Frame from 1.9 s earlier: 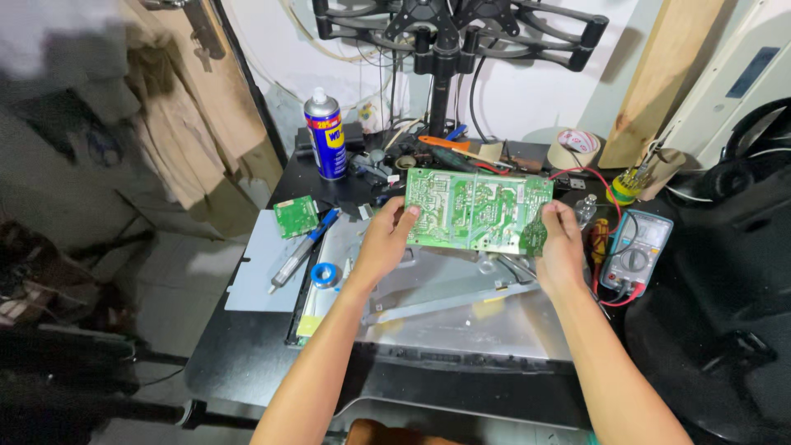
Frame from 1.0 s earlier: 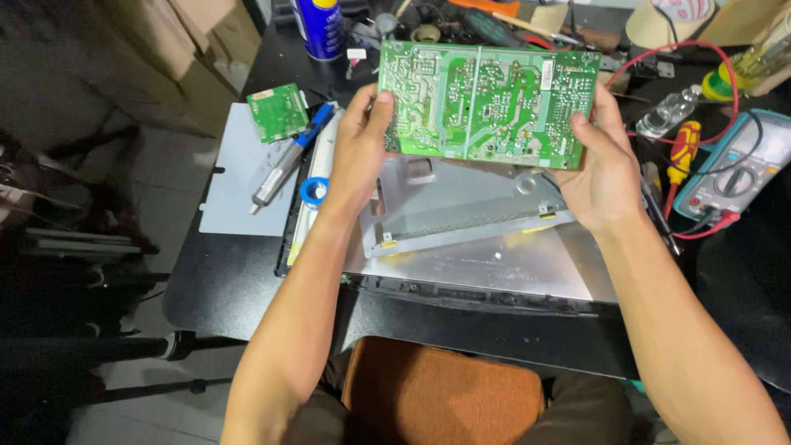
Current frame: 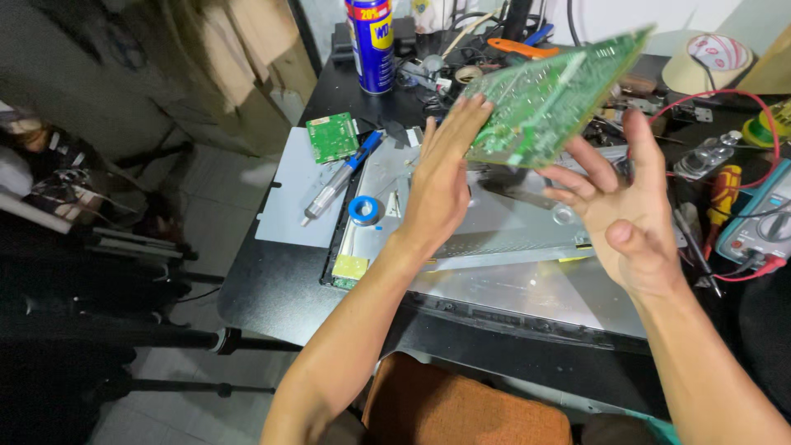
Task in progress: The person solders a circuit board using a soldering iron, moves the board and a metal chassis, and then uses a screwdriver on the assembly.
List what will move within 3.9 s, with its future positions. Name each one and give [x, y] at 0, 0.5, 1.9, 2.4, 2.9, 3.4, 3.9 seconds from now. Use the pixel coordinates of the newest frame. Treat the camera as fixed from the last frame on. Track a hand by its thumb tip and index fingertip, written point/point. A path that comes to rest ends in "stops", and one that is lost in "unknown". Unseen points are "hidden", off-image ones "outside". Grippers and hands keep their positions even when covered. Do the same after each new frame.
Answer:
large green power circuit board: [550, 105] [401, 69] [477, 174] [525, 153] [532, 166] [518, 179] [502, 211]
left hand: [456, 157]/[475, 103] [416, 123]/[417, 93] [453, 141]/[470, 121] [425, 131]/[440, 127] [420, 120]/[428, 142] [416, 137]/[412, 159] [422, 196]/[411, 208]
right hand: [617, 228]/[639, 113] [591, 217]/[601, 118] [583, 182]/[563, 168] [614, 166]/[611, 144] [626, 153]/[607, 161] [597, 180]/[581, 167] [563, 202]/[565, 170]

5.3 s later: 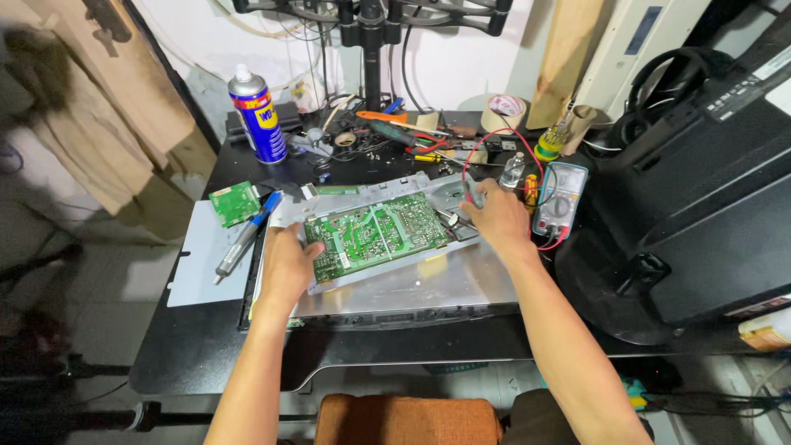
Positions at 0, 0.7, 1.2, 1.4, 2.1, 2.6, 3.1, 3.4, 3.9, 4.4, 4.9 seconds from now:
large green power circuit board: [376, 236] [373, 236] [375, 229] [378, 230] [380, 232] [376, 230] [371, 214] [416, 187] [514, 139] [483, 165] [475, 225]
gray metal chassis: [389, 231] [408, 235] [400, 230] [400, 229] [405, 231] [392, 230] [376, 231] [380, 242] [374, 241] [349, 245] [323, 227]
left hand: [321, 244]/[297, 222] [315, 238]/[301, 214] [325, 223]/[305, 205] [326, 223]/[305, 202] [326, 222]/[305, 202] [323, 220]/[304, 201] [308, 192]/[291, 171] [295, 186]/[286, 163] [283, 201]/[268, 187] [246, 211]/[237, 199] [222, 205]/[215, 197]
right hand: [464, 205]/[480, 191] [527, 211]/[529, 200] [466, 231]/[454, 220] [470, 228]/[462, 218] [476, 213]/[474, 207] [433, 219]/[440, 229] [440, 210]/[445, 200] [486, 190]/[483, 180] [549, 192]/[555, 178] [527, 198]/[533, 187] [491, 214]/[485, 214]

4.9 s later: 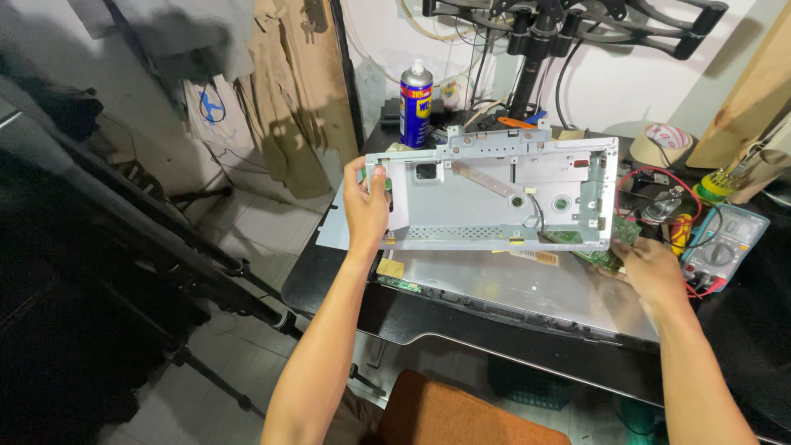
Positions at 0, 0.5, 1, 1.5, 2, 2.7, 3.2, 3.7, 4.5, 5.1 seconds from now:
large green power circuit board: [603, 245] [567, 223] stops
gray metal chassis: [492, 194] [489, 187] [475, 185] [456, 188] [413, 164] [386, 138] [480, 162] [433, 206] [521, 161] [660, 147]
flat metal strip: [487, 182] [487, 182] [487, 182] [437, 178] [569, 114] hidden hidden hidden hidden [472, 173]
left hand: [380, 168]/[374, 161] [378, 170]/[372, 162] [368, 174]/[361, 165] [356, 179]/[351, 173] [320, 179]/[312, 174] [289, 169]/[281, 166] [347, 153]/[338, 137] [332, 162]/[372, 148] [356, 163]/[392, 159] [449, 223]/[451, 209]
right hand: [618, 241]/[610, 239] [567, 208]/[575, 194] [489, 186]/[495, 169] [464, 196]/[475, 185] [533, 148]/[543, 152] [499, 156]/[498, 159] [561, 158]/[561, 150] [501, 230]/[525, 195] [590, 201]/[595, 187] [691, 231]/[678, 227]

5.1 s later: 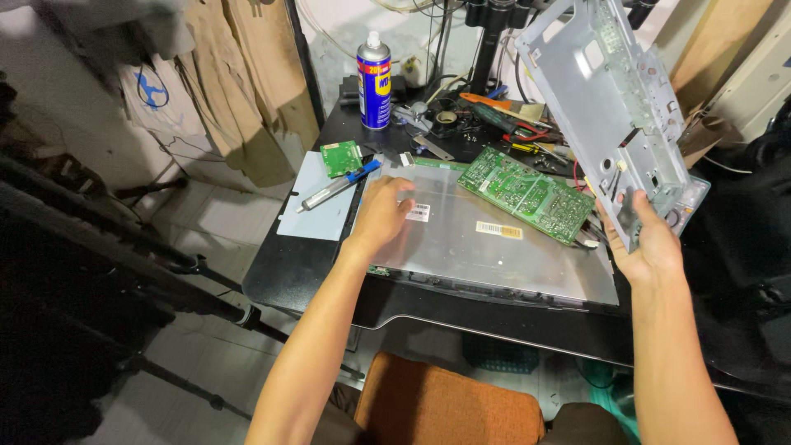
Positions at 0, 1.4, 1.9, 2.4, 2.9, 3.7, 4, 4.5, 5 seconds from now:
large green power circuit board: [525, 195] [525, 195] [525, 195] [525, 195] [585, 179] [591, 128] [494, 173] [441, 228] [429, 248]
gray metal chassis: [612, 111] [472, 215] [464, 228] [471, 239] stops
left hand: [413, 199]/[414, 185] [387, 180]/[392, 172] [365, 189]/[375, 192] [369, 194]/[375, 198] [378, 197]/[374, 198] [381, 194]/[375, 186] [369, 185]/[365, 180] [383, 204]/[381, 203] [379, 214]/[375, 217]
right hand: [642, 192]/[630, 190] [575, 232]/[559, 237] [564, 229]/[558, 233] [554, 238]/[571, 254] [572, 206]/[587, 211] [588, 173]/[592, 163] [539, 194]/[539, 182] [515, 228]/[518, 219] [508, 246]/[513, 244]

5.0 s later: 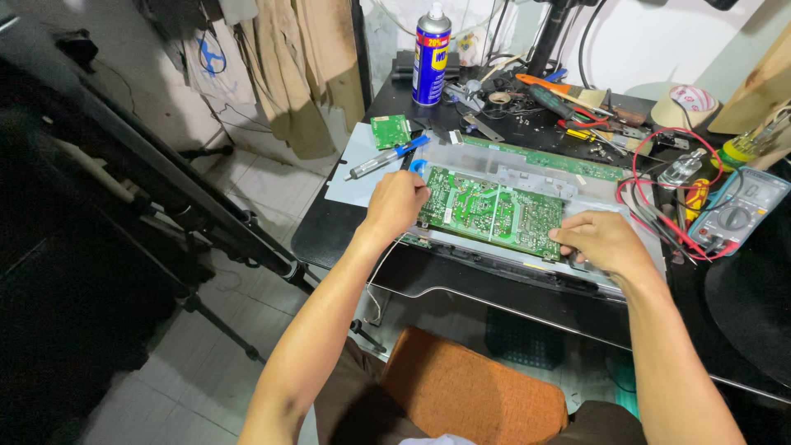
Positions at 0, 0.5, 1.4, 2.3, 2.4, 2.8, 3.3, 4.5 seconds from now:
left hand: [425, 190]/[420, 194] [433, 194]/[425, 190] [494, 216]/[480, 184] [482, 210]/[467, 181] [480, 213]/[467, 184] [484, 202]/[475, 177] [488, 197]/[480, 171] [475, 206]/[464, 179]
right hand: [554, 236]/[559, 235] [552, 234]/[558, 231] [581, 221]/[585, 218] [651, 208]/[653, 198] [654, 208]/[655, 199] [639, 175]/[637, 166] [636, 148]/[637, 145] [693, 121]/[707, 148]

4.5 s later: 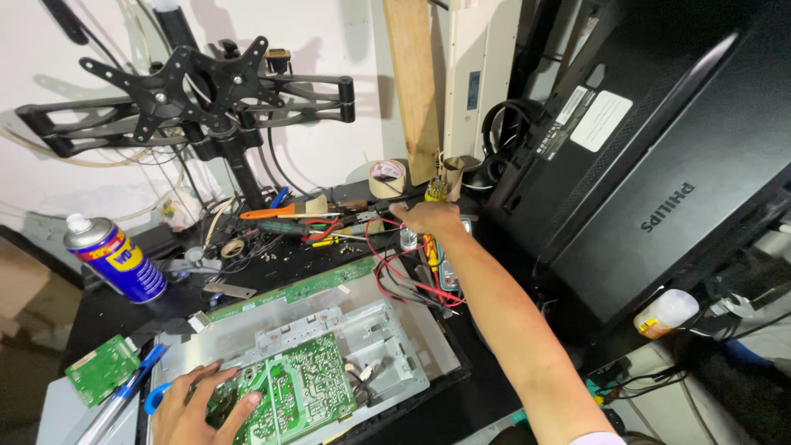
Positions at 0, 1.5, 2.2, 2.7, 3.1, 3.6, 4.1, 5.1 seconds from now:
large green power circuit board: [282, 396] [278, 407] [275, 406] [276, 407] [275, 407] [281, 413] stops
red and yellow screwdriver: [431, 256] [309, 270] [308, 266] [321, 275] [313, 277] [290, 321] [290, 329] [272, 345]
left hand: [256, 397]/[229, 375] [248, 410]/[222, 385] [242, 406]/[218, 385] [241, 405]/[219, 386] [234, 402]/[213, 382] [216, 396]/[195, 374] [216, 395]/[209, 382] [236, 409]/[220, 399]
right hand: [391, 207]/[417, 215] [312, 275]/[311, 256] [317, 260]/[321, 249] [322, 272]/[328, 264] [320, 274]/[324, 266] [308, 317]/[311, 295] [308, 325]/[311, 302] [285, 333]/[306, 292]

